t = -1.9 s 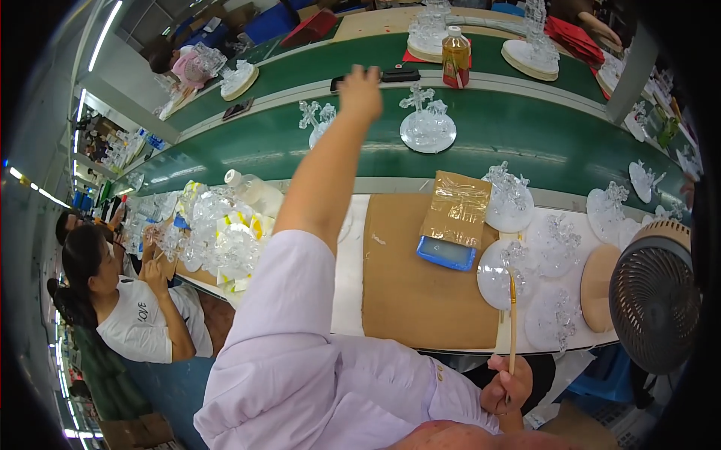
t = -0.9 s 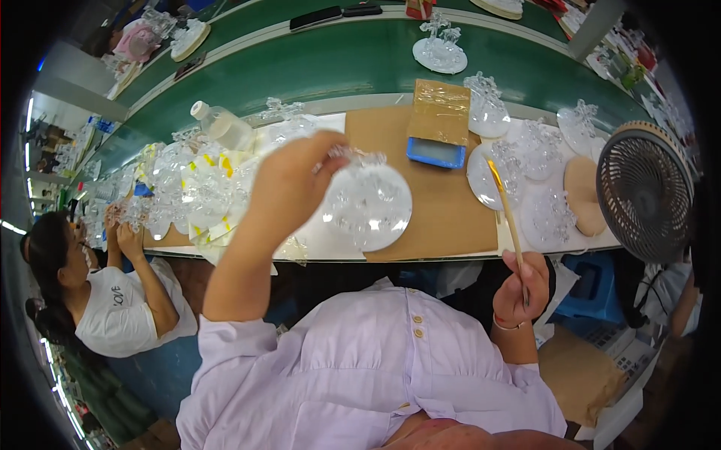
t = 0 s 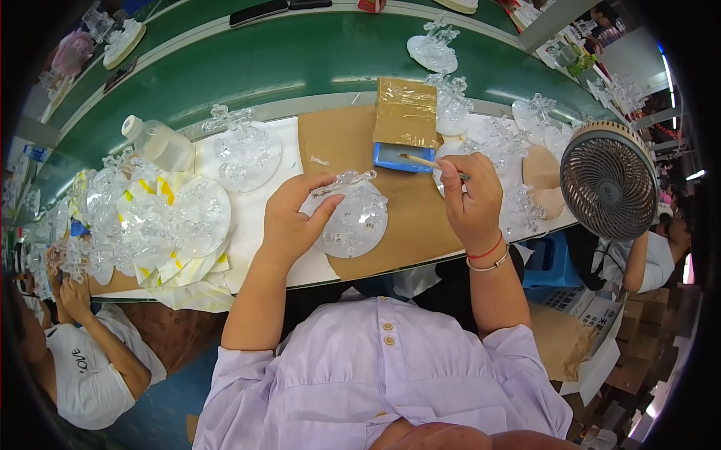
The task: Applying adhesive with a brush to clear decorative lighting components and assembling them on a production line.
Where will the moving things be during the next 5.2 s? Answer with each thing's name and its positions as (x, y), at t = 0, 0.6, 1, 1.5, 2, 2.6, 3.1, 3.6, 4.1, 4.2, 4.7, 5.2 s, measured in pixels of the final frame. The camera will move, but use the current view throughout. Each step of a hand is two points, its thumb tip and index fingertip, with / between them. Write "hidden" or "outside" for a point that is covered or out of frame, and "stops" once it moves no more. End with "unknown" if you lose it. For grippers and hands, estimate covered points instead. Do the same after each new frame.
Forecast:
wooden-handled glue brush: (435, 165) (430, 155) (428, 156) (432, 154) (452, 163) (441, 250) (405, 253) (386, 234) (387, 234) (385, 232) (361, 224) (361, 242)
left hand: (338, 198)/(330, 178) (331, 195)/(327, 183) (328, 189)/(324, 178) (326, 188)/(319, 175) (324, 188)/(317, 177) (321, 183)/(317, 175) (312, 181)/(311, 174) (320, 182)/(315, 176) (325, 184)/(319, 179) (328, 184)/(320, 179) (331, 182)/(322, 178) (332, 181)/(326, 175)
right hand: (442, 162)/(443, 162) (441, 151)/(446, 153) (445, 151)/(448, 154) (441, 149)/(452, 151) (468, 158)/(474, 161) (485, 276)/(481, 259) (417, 271)/(428, 262) (381, 261)/(395, 248) (385, 252)/(404, 241) (384, 248)/(403, 238) (368, 226)/(376, 221) (362, 281)/(379, 263)

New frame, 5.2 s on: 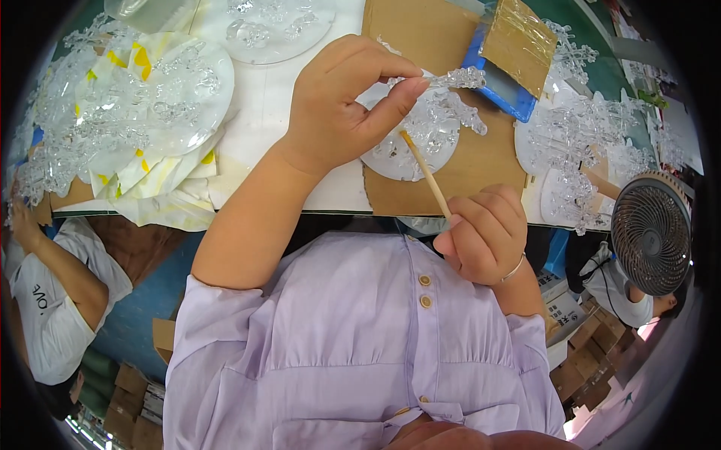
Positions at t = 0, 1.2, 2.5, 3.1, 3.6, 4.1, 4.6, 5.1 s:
wooden-handled glue brush: (431, 182) (482, 128) (473, 165) (491, 158) (505, 152) (514, 151) (522, 145) (520, 177)
left hand: (415, 83)/(412, 71) (417, 83)/(413, 77) (412, 96)/(405, 79) (410, 95)/(403, 78) (406, 93)/(400, 78) (400, 92)/(393, 77) (392, 84)/(385, 70) (383, 79)/(375, 65)
right hand: (418, 237)/(450, 221) (486, 111)/(503, 127) (459, 202)/(494, 186) (501, 149)/(511, 156) (519, 144)/(525, 152) (510, 145)/(529, 149) (536, 148)/(535, 145) (531, 189)/(531, 184)

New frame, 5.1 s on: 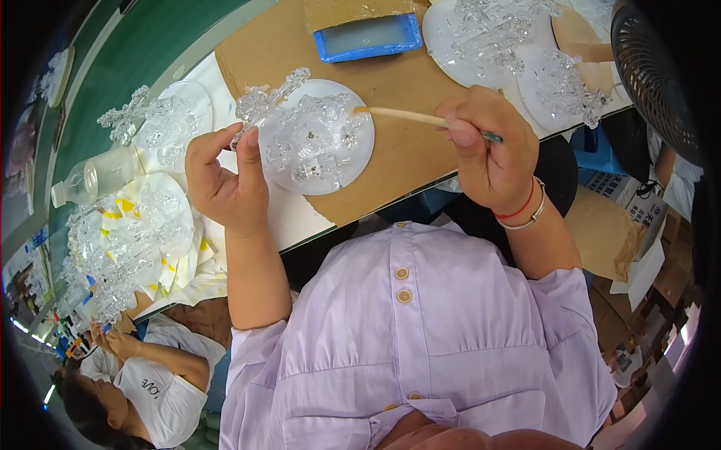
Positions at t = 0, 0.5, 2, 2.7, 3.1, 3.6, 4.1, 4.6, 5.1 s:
clear cross ornament on round white base: (313, 133) (314, 132) (311, 134) (313, 133) (311, 135) (312, 134) (315, 138) (320, 153) (323, 166)
wooden-handled glue brush: (428, 118) (435, 147) (428, 126) (432, 127) (436, 151) (433, 158) (436, 169) (420, 205) (440, 189)
left hand: (254, 127)/(235, 127) (255, 126)/(237, 126) (256, 132)/(238, 130) (256, 128)/(238, 126) (256, 125)/(238, 125) (257, 121)/(239, 123) (257, 128)/(239, 133) (262, 155)/(247, 162) (267, 148)/(269, 117)
right hand: (449, 122)/(452, 115) (457, 163)/(459, 151) (447, 129)/(451, 118) (450, 131)/(455, 123) (455, 156)/(459, 151) (449, 168)/(456, 163) (447, 175)/(454, 172) (428, 218)/(438, 213) (454, 190)/(458, 189)

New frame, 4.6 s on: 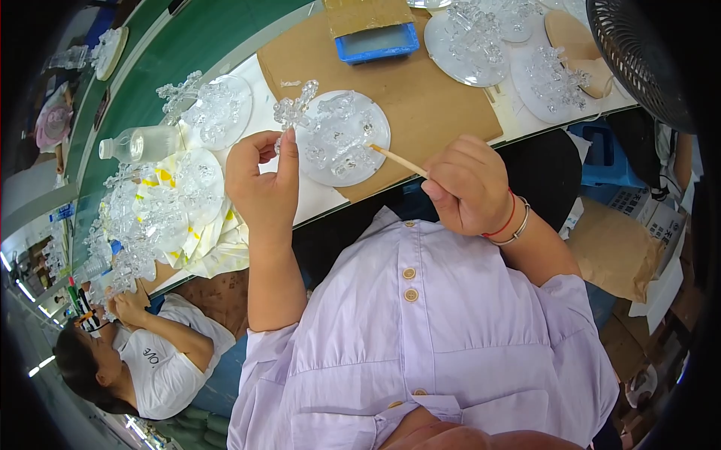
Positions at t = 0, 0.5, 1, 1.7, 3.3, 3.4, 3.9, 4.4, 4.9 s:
clear cross ornament on round white base: (338, 135) (337, 138) (358, 123) (358, 125) (370, 122) (371, 122) (370, 125) (370, 131) (374, 133)
wooden-handled glue brush: (416, 169) (433, 154) (453, 115) (456, 131) (462, 141) (460, 145) (451, 166) (459, 154) (458, 161)
left hand: (289, 133)/(277, 138) (294, 122)/(297, 96) (311, 122)/(306, 99) (301, 127)/(293, 101) (335, 132)/(309, 113) (338, 132)/(311, 113) (344, 140)/(318, 124) (345, 153)/(326, 133) (350, 160)/(339, 143)
right hand: (423, 180)/(433, 177) (445, 156)/(448, 154) (466, 114)/(472, 110) (462, 129)/(472, 122) (463, 153)/(475, 147) (462, 163)/(474, 153) (456, 196)/(466, 179) (474, 170)/(483, 164) (468, 172)/(473, 166)

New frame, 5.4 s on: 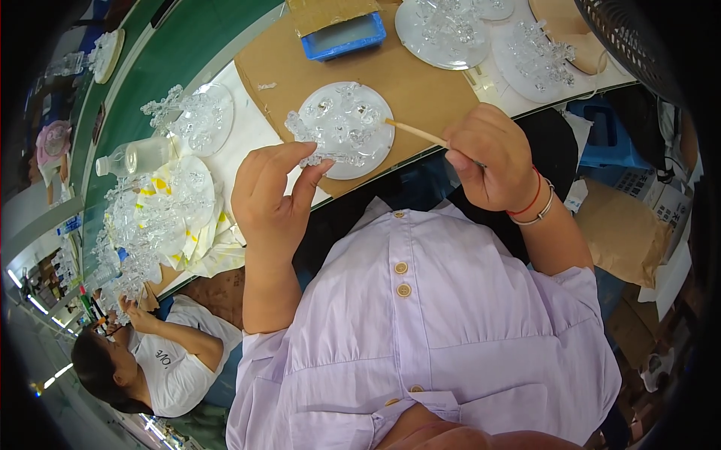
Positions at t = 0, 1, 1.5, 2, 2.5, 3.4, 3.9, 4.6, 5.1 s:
clear cross ornament on round white base: (341, 132) (340, 130) (342, 133) (340, 134) (337, 136) (342, 138) (351, 133) (354, 132) (326, 126)
wooden-handled glue brush: (434, 138) (446, 126) (438, 134) (423, 160) (433, 143) (428, 159) (438, 115) (453, 145) (392, 19)
left hand: (324, 161)/(309, 147) (342, 151)/(327, 140) (336, 167)/(312, 143) (334, 173)/(310, 140) (329, 185)/(305, 141) (359, 189)/(331, 154) (381, 180)/(349, 146) (355, 175)/(346, 144) (336, 163)/(321, 138)
right hand: (447, 148)/(453, 144) (467, 135)/(467, 127) (454, 140)/(456, 135) (445, 170)/(449, 166) (454, 148)/(456, 145) (454, 164)/(455, 164) (458, 113)/(457, 112) (473, 148)/(475, 143) (406, 9)/(414, 5)

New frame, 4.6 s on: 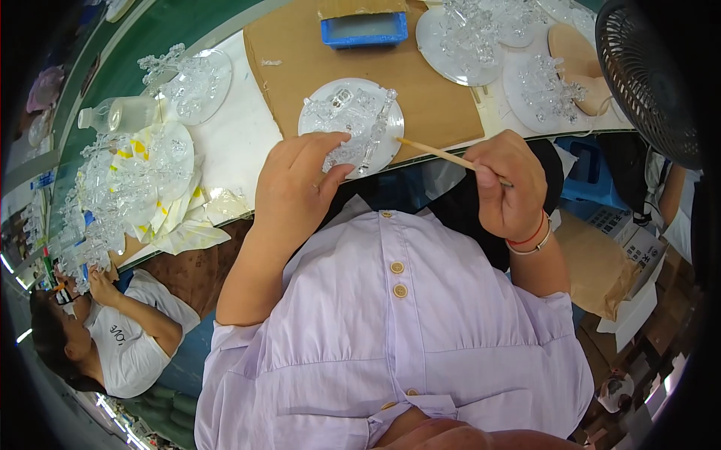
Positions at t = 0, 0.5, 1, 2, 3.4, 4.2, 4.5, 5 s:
clear cross ornament on round white base: (354, 127) (327, 116) (325, 117) (326, 118) (333, 118) stops
wooden-handled glue brush: (455, 159) (427, 24) (414, 23) (412, 119) (415, 106) (419, 145) (423, 135) (413, 172)
left hand: (346, 171)/(344, 138) (328, 155)/(319, 127) (321, 163)/(310, 130) (307, 159)/(303, 136) (319, 155)/(313, 139) (326, 155)/(319, 139) (330, 157)/(324, 141) (332, 156)/(325, 142)
right hand: (475, 165)/(477, 161) (444, 19)/(452, 17) (419, 12)/(434, 12) (429, 119)/(432, 117) (428, 109)/(433, 104) (432, 152)/(436, 147) (434, 141)/(439, 139) (421, 173)/(430, 173)

